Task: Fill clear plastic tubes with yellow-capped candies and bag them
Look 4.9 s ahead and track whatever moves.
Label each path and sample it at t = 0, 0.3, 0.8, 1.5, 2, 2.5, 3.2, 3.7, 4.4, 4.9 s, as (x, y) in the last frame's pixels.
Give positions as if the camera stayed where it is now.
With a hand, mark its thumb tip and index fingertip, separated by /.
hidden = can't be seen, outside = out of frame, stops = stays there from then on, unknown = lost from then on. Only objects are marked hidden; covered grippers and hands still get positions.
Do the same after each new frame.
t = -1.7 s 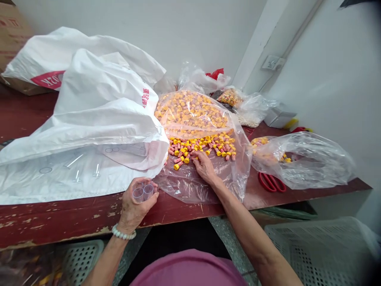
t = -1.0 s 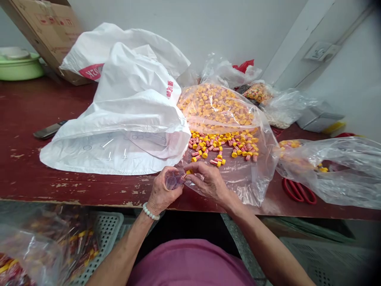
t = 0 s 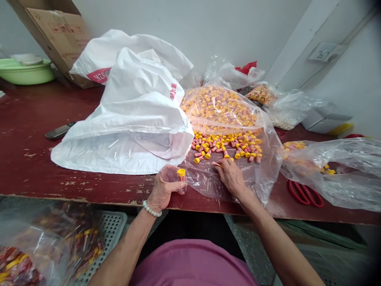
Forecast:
bunch of clear plastic tubes: (175, 176) (183, 181) (186, 184) (185, 178) (189, 181) (188, 176) (188, 176) (184, 175) (179, 174) (184, 183)
left hand: (187, 183)/(180, 172) (192, 187)/(189, 174) (191, 189)/(191, 179) (194, 186)/(190, 175) (195, 188)/(193, 178) (193, 185)/(192, 174) (193, 190)/(188, 176) unknown
right hand: (215, 165)/(215, 164) (198, 175)/(190, 169) (203, 183)/(188, 179) (207, 177)/(201, 170) (203, 182)/(193, 177) (206, 174)/(199, 172) unknown

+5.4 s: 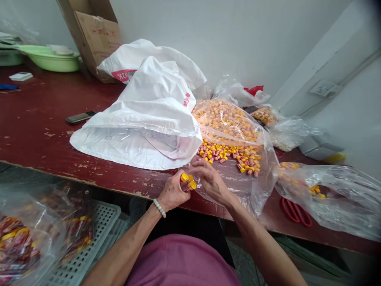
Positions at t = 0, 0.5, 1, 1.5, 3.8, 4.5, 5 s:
bunch of clear plastic tubes: (188, 182) (182, 178) (181, 174) (181, 175) outside hidden hidden
left hand: (187, 189)/(188, 180) (184, 187)/(184, 178) (185, 186)/(183, 177) (185, 185)/(182, 176) outside outside (23, 172)/(24, 172)
right hand: (204, 174)/(192, 170) (200, 166)/(197, 162) (194, 168)/(187, 162) (193, 165)/(191, 159) unknown

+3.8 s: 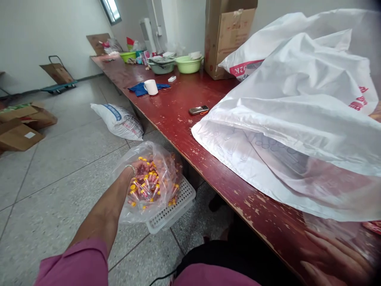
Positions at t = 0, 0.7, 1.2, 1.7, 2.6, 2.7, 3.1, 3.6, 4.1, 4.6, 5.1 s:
bunch of clear plastic tubes: hidden hidden hidden hidden hidden hidden hidden (247, 150) (261, 155) (265, 169) (252, 161)
left hand: (151, 159)/(151, 161) (139, 154)/(136, 151) (169, 143)/(169, 143) (240, 132)/(233, 131) (226, 145)/(235, 142) (226, 144)/(235, 143) (229, 148)/(232, 144) (241, 159)/(239, 153) (266, 162)/(262, 158) (271, 179)/(274, 158) (269, 172)/(264, 158)

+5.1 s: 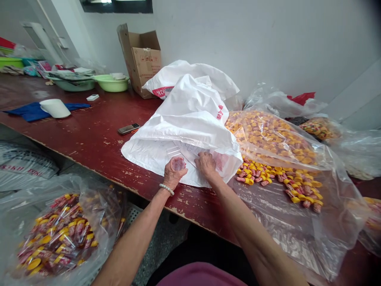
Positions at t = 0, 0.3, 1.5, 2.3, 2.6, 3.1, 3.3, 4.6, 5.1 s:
bunch of clear plastic tubes: (177, 164) (176, 165) (209, 193) (212, 194) (213, 191) (218, 196) (217, 195) stops
left hand: (187, 169)/(183, 160) (186, 169)/(179, 160) (219, 201)/(214, 189) (224, 204)/(219, 191) (223, 202)/(217, 189) (227, 205)/(222, 193) (227, 205)/(222, 193) (225, 203)/(221, 192) (223, 202)/(219, 188)
right hand: (198, 159)/(197, 156) (198, 164)/(198, 160) (249, 183)/(246, 179) (244, 206)/(231, 196) (251, 181)/(253, 178) (240, 197)/(231, 189) (237, 196)/(229, 184) (237, 199)/(232, 189) (253, 177)/(250, 172)

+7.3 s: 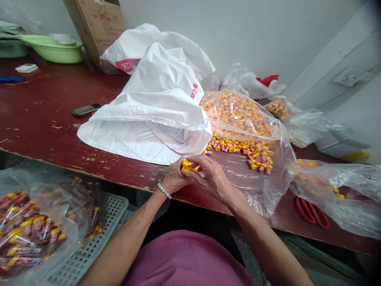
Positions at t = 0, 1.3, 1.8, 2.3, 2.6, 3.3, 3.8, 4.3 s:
bunch of clear plastic tubes: (189, 167) (155, 180) (46, 205) outside hidden hidden hidden hidden
left hand: (192, 174)/(190, 166) (171, 188)/(167, 181) (70, 197)/(65, 198) outside outside (154, 138)/(155, 135) (145, 151)/(149, 142) (161, 158)/(157, 142)
right hand: (190, 171)/(187, 162) (160, 193)/(154, 170) (138, 207)/(129, 184) (150, 209)/(141, 198) (152, 165)/(155, 153) (172, 143)/(172, 136) (169, 143)/(167, 133) (159, 151)/(152, 147)

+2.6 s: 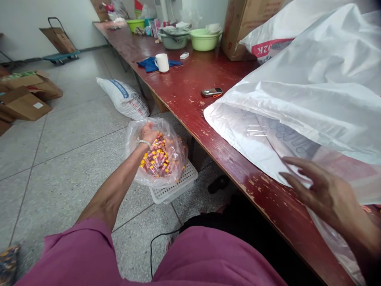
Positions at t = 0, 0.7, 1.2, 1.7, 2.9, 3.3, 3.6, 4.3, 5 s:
bunch of clear plastic tubes: hidden hidden hidden (272, 156) (267, 150) (235, 134) (236, 128) (245, 134) (248, 135)
left hand: (160, 132)/(156, 126) (267, 137)/(267, 135) (252, 147)/(261, 140) (274, 165)/(277, 146) (283, 152)/(282, 144) (251, 137)/(244, 132) (249, 131)/(242, 130) (257, 140)/(255, 131) (261, 141)/(256, 133)
right hand: (283, 173)/(280, 159) (292, 154)/(293, 146) (294, 154)/(296, 140) (281, 158)/(272, 149) (277, 158)/(270, 154) (261, 128)/(253, 120) (245, 144)/(242, 133) (281, 134)/(280, 129) (300, 135)/(297, 127)

